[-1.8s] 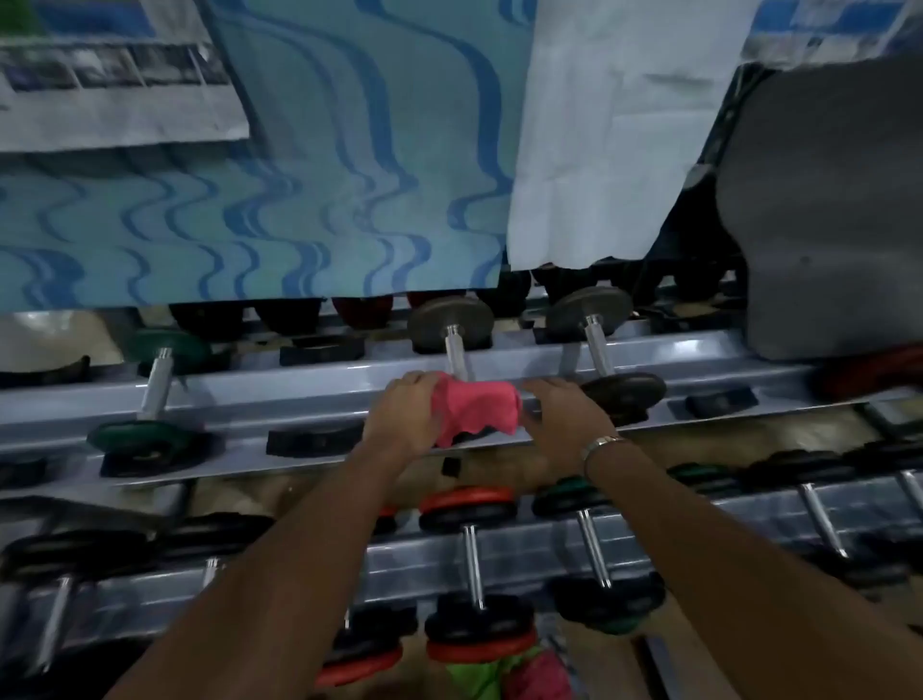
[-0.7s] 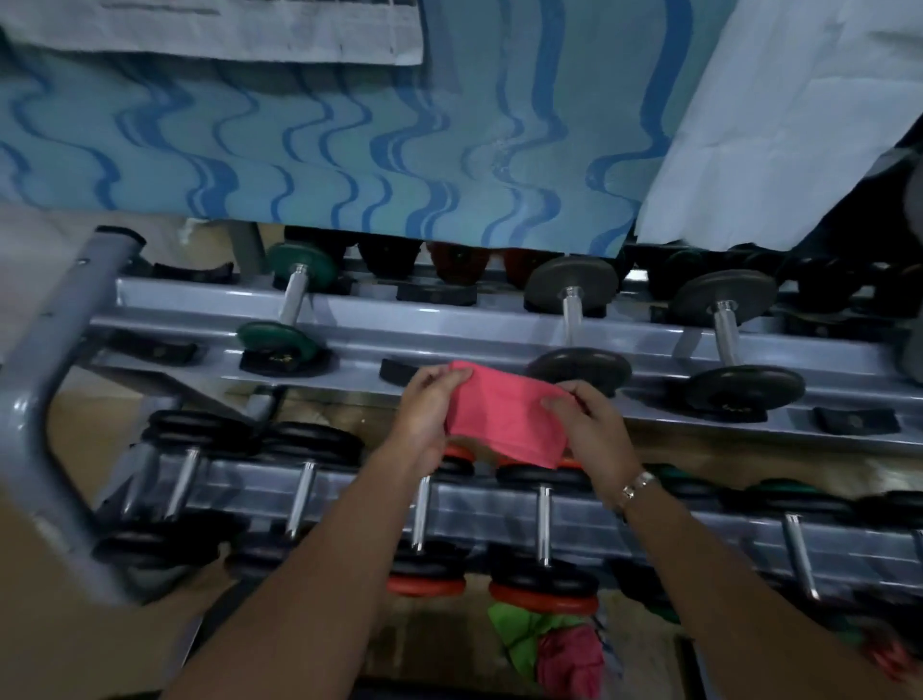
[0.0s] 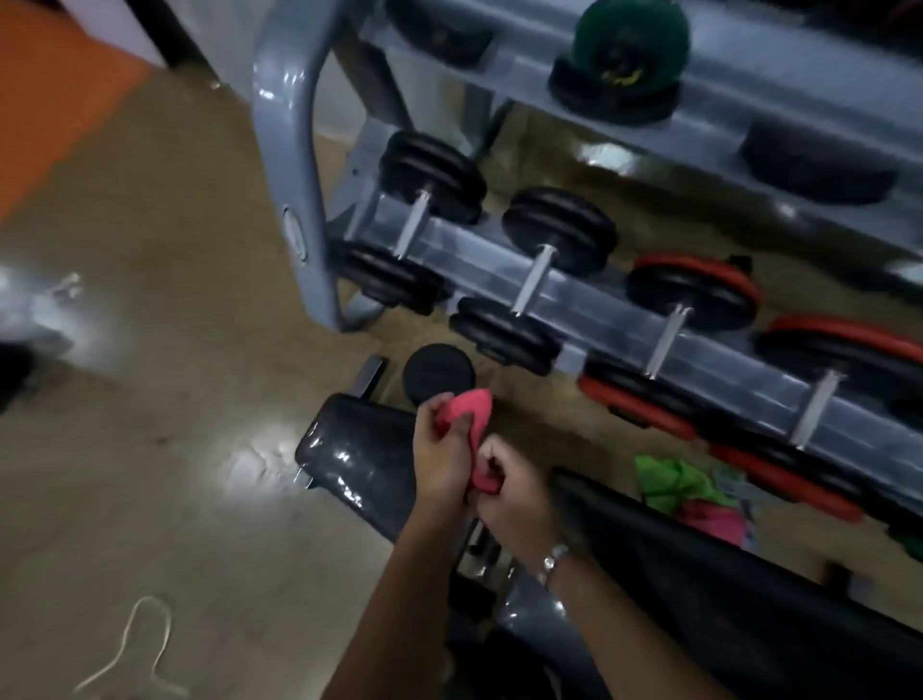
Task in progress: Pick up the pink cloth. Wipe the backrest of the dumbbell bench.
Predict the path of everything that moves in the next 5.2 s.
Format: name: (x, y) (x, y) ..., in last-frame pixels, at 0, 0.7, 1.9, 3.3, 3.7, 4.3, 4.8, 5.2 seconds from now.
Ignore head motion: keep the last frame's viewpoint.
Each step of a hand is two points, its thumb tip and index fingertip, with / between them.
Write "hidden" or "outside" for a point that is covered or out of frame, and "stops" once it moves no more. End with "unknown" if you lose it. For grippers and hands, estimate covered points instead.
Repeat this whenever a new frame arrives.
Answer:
pink cloth: (472, 430) (302, 454) (310, 441) (310, 422) (314, 428) (337, 438) (345, 458) (331, 459)
left hand: (464, 415)/(457, 399) (303, 448)/(301, 441) (311, 454)/(315, 446) (331, 411)/(340, 394) (333, 416)/(342, 398) (335, 449)/(341, 433) (341, 476)/(347, 458) (332, 475)/(333, 460)
right hand: (475, 499)/(487, 483) (432, 442)/(416, 430) (424, 454)/(417, 425) stops

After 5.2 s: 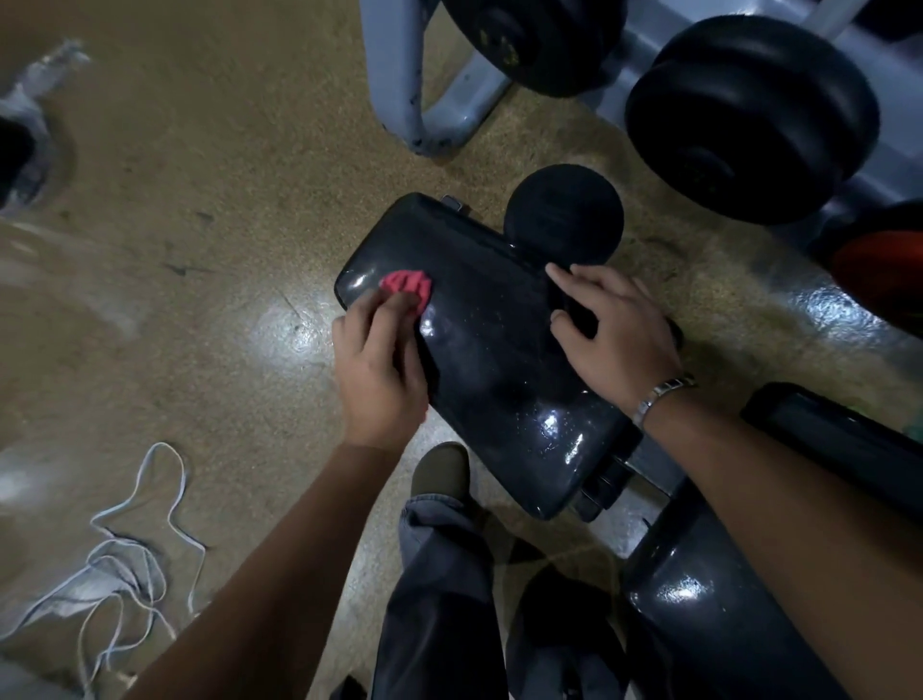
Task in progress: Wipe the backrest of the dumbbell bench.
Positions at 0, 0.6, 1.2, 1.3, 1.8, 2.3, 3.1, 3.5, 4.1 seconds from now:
pink cloth: (401, 296) (402, 254) (418, 255) (434, 251) (419, 255) (430, 258) (441, 272) (443, 318) (447, 351)
left hand: (400, 323)/(403, 299) (400, 273)/(415, 248) (448, 257)/(472, 231) (430, 262)/(457, 238) (463, 242)/(484, 225) (482, 263)/(503, 243) (484, 280)/(508, 262) (457, 335)/(471, 299) (444, 377)/(448, 350)
right hand: (559, 312)/(553, 268) (577, 316)/(568, 274) (602, 366)/(601, 316) stops

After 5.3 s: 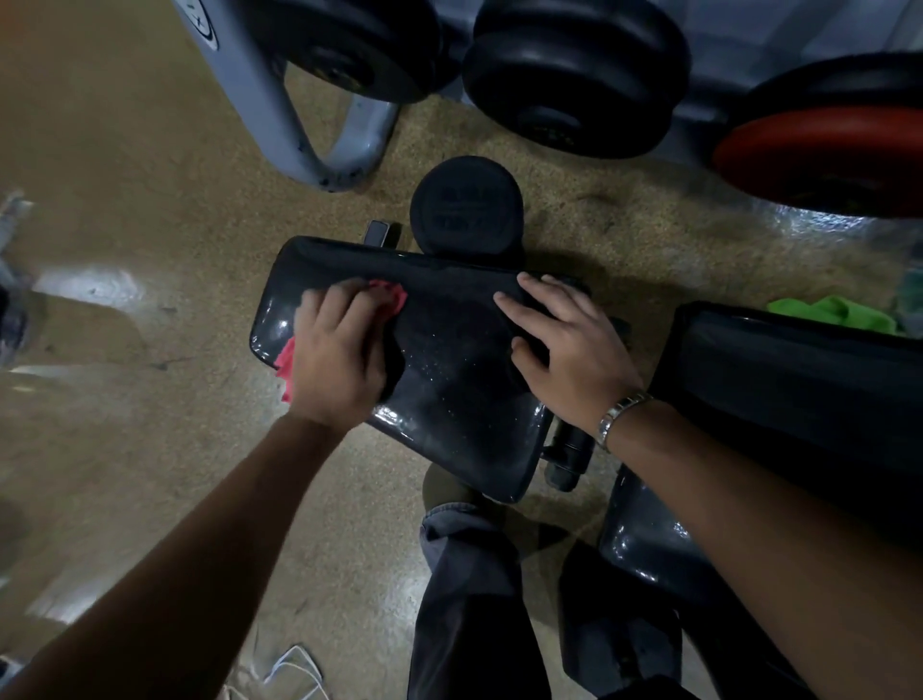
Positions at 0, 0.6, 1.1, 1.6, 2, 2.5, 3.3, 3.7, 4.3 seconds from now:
pink cloth: (337, 332) (343, 303) (372, 290) (370, 325) (362, 344) (349, 365) (403, 382) (392, 371) (393, 324)
left hand: (372, 326)/(387, 294) (389, 288)/(403, 268) (426, 270)/(441, 256) (418, 324)/(437, 303) (405, 348)/(429, 326) (385, 363)/(399, 329) (402, 408)/(415, 379) (419, 356)/(434, 330) (436, 315)/(457, 299)
right hand: (522, 339)/(504, 296) (522, 338)/(504, 294) (522, 339)/(505, 297) (522, 338)/(505, 296) (523, 337)/(506, 294) (521, 336)/(504, 294) (521, 341)/(504, 297) (557, 355)/(539, 337) (557, 384)/(545, 336)

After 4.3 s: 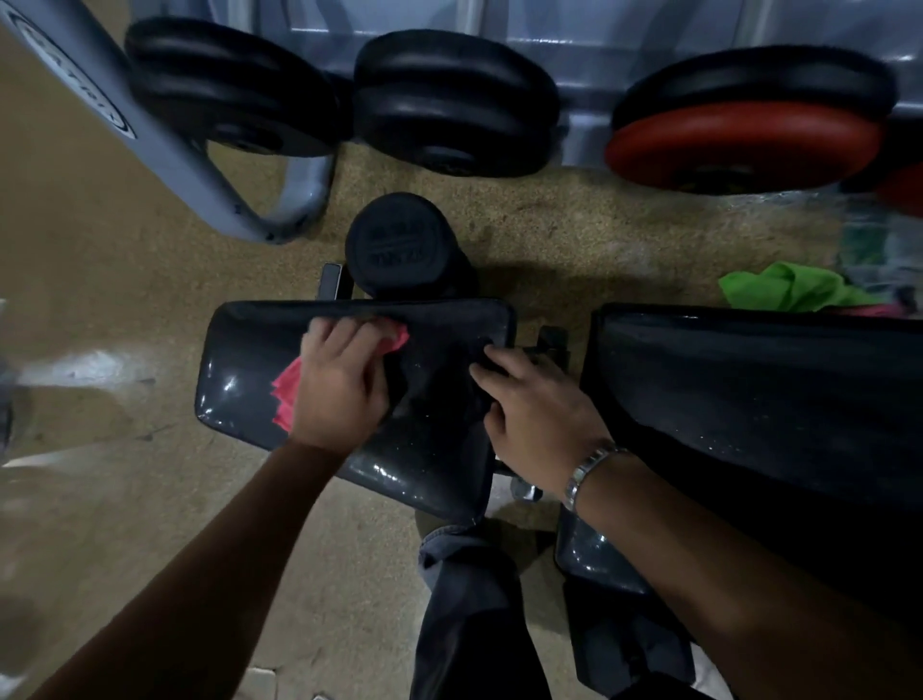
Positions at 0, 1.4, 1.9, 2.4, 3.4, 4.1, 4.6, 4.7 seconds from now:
pink cloth: (326, 371) (411, 334) (408, 343) (331, 384) (346, 453) (415, 488) (442, 509) (441, 494)
left hand: (366, 356)/(387, 336) (472, 336)/(498, 326) (466, 363)/(492, 352) (375, 375)/(392, 347) (368, 460)/(389, 436) (429, 522)/(456, 485) (425, 543)/(460, 521) (419, 521)/(457, 494)
right hand: (487, 404)/(473, 359) (584, 368)/(592, 343) (582, 362)/(600, 344) (586, 361)/(604, 344) (587, 350)/(606, 342) (586, 353)/(604, 344) stops

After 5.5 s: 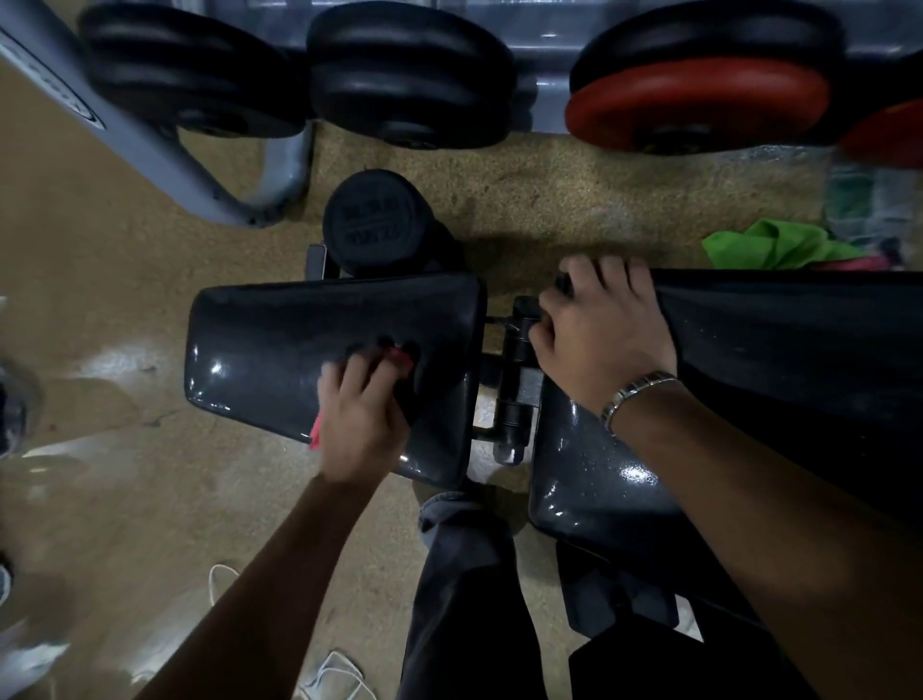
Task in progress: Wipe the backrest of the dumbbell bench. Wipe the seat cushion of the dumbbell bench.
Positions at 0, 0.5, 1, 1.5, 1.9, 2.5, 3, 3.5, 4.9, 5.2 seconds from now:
pink cloth: (362, 391) (350, 367) (372, 331) (397, 323) (409, 364) (387, 434) (388, 432) (547, 331) (561, 394) (550, 407)
left hand: (377, 391)/(401, 366) (378, 360)/(399, 337) (435, 297)/(450, 284) (465, 324)/(490, 300) (481, 397)/(494, 374) (446, 466)/(474, 450) (438, 430)/(444, 397) (549, 324)/(558, 312) (592, 362)/(607, 357) (581, 364)/(595, 359)
right hand: (545, 324)/(567, 312) (545, 324)/(564, 314) (546, 322)/(565, 312) (542, 312)/(561, 299) (544, 316)/(563, 310) (545, 312)/(559, 301) (739, 304)/(711, 292) (773, 378)/(758, 328) (758, 372)/(758, 330) (759, 369)/(761, 329)

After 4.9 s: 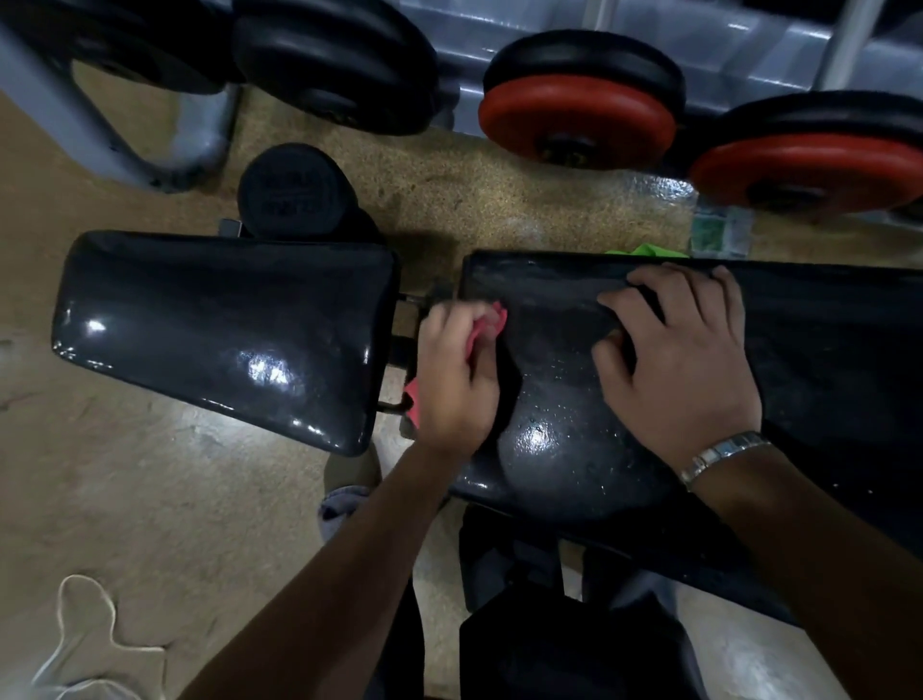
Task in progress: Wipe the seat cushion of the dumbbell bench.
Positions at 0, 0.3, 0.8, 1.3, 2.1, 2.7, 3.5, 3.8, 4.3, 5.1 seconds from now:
pink cloth: (459, 354) (448, 366) (442, 441) (446, 431) (482, 327) (470, 295) (487, 310) (481, 361) (472, 387) (467, 437)
left hand: (487, 325)/(500, 321) (478, 326)/(490, 323) (479, 414)/(492, 406) (460, 411)/(471, 411) (519, 297)/(531, 305) (502, 264)/(518, 264) (519, 282)/(534, 286) (504, 335)/(519, 343) (501, 350)/(516, 361) (491, 402)/(504, 409)
right hand: (612, 331)/(616, 299) (613, 328)/(617, 298) (613, 331)/(614, 301) (612, 331)/(613, 303) (612, 335)/(617, 309) (615, 333)/(617, 306) (722, 320)/(669, 292) (756, 367)/(719, 336) (741, 362)/(713, 334) (734, 363)/(711, 333)

